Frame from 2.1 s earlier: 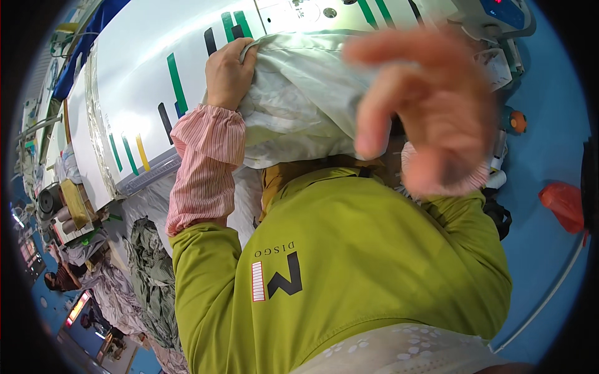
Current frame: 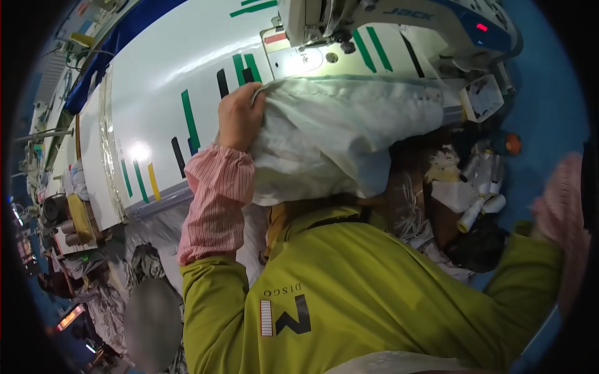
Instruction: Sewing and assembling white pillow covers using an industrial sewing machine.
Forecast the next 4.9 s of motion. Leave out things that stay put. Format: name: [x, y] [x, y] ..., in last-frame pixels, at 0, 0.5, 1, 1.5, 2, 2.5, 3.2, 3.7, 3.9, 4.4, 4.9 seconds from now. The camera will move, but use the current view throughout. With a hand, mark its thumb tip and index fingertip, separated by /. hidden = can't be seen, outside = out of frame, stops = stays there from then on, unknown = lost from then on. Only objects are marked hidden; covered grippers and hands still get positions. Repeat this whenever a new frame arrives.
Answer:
white and pale green pillow cover: [329, 136] [320, 140] [318, 132] [318, 131] [320, 128] [320, 136] [308, 144] [315, 141] [325, 134] [343, 126] [348, 124]
left hand: [265, 93]/[262, 87] [259, 100]/[260, 92] [259, 96]/[259, 89] [260, 95]/[259, 88] [260, 94]/[260, 89] [260, 96]/[259, 91] [259, 96]/[260, 86] [256, 102]/[276, 89] [258, 100]/[277, 87] [261, 93]/[280, 78] [259, 91]/[281, 76]

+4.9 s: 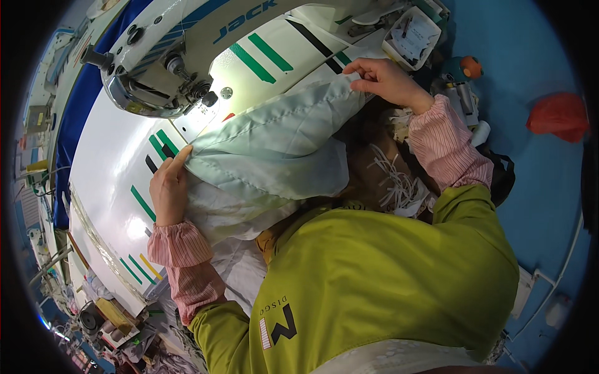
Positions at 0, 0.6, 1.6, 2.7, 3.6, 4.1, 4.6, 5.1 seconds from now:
white and pale green pillow cover: [269, 159] [264, 157] [262, 148] [254, 168] [241, 191] [249, 173] [251, 169] [253, 186]
left hand: [179, 169]/[188, 146] [180, 169]/[188, 146] [176, 175]/[181, 151] [176, 185]/[187, 163] [185, 182]/[192, 160] [193, 148]/[201, 130] [183, 141]/[188, 130] [186, 149]/[190, 133]
right hand: [353, 88]/[347, 76] [354, 77]/[354, 73] [315, 43]/[316, 32] [323, 42]/[313, 33] [217, 153]/[198, 154] [228, 118]/[211, 118] [227, 105]/[230, 104] [220, 156]/[221, 144]

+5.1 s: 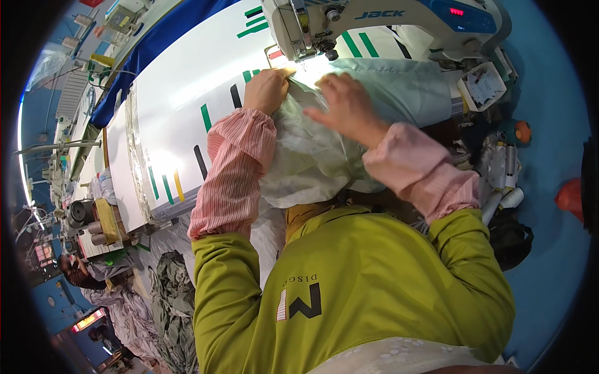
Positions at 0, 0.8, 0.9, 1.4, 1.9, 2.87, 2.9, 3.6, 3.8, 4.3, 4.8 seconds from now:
white and pale green pillow cover: [323, 138] [344, 174] [343, 170] [352, 146] [361, 136] [338, 112] [336, 113] [331, 118] [331, 118] [319, 124] [330, 117]
left hand: [283, 82]/[291, 73] [312, 149]/[310, 144] [306, 141]/[305, 137] [262, 95]/[265, 99] [258, 107]/[258, 107] [266, 87]/[263, 88] [265, 88]/[262, 88] [269, 95]/[276, 88] [270, 95]/[277, 88] [265, 100]/[272, 92] [270, 95]/[278, 85]
right hand: [318, 93]/[324, 85] [389, 143]/[388, 137] [398, 142]/[397, 136] [443, 127]/[443, 123] [454, 113]/[454, 105] [412, 54]/[416, 49] [411, 55]/[415, 50] [417, 57]/[417, 52] [418, 56]/[418, 52] [395, 57]/[391, 48] [397, 59]/[394, 53]

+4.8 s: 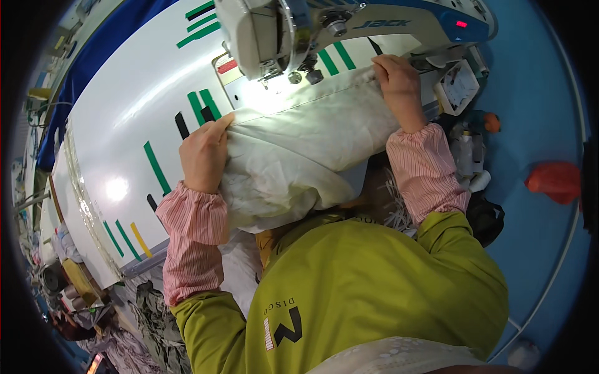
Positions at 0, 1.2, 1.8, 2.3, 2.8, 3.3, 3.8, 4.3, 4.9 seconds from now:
white and pale green pillow cover: [301, 150] [281, 168] [272, 167] [272, 165] [296, 157] [297, 152] [296, 147] [299, 147] [299, 154]
left hand: [223, 130]/[232, 116] [221, 154]/[231, 132] [224, 154]/[231, 130] [222, 153]/[230, 129] [243, 131]/[257, 112] [247, 108]/[257, 97] [244, 93]/[239, 94] [249, 99]/[256, 90] [249, 111]/[260, 100]
right hand: [375, 68]/[371, 60] [264, 123]/[259, 112] [252, 126]/[255, 121] [254, 123]/[255, 117] [282, 102]/[279, 97] [287, 82]/[285, 77] [298, 77]/[295, 76] [308, 72]/[318, 68] [292, 102]/[280, 97]

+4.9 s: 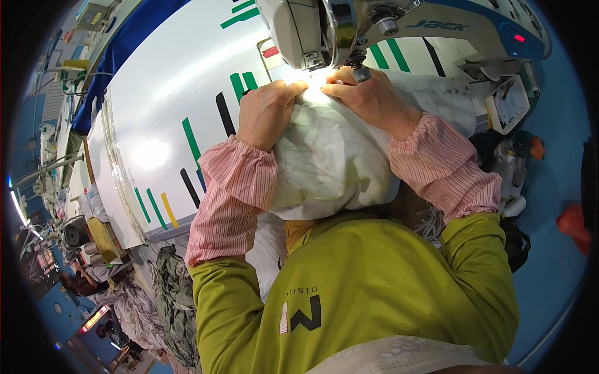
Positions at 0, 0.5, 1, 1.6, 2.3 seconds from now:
white and pale green pillow cover: [339, 148] [336, 140] [337, 136] [323, 166] [292, 196]
left hand: [292, 97]/[305, 88] [288, 81]/[295, 73] [283, 73]/[286, 67] [276, 217]/[261, 200] [117, 272]/[113, 265]
right hand: [338, 94]/[326, 88] [334, 76]/[324, 70] [341, 75]/[345, 71] [372, 106]/[352, 100] [383, 124]/[370, 107]

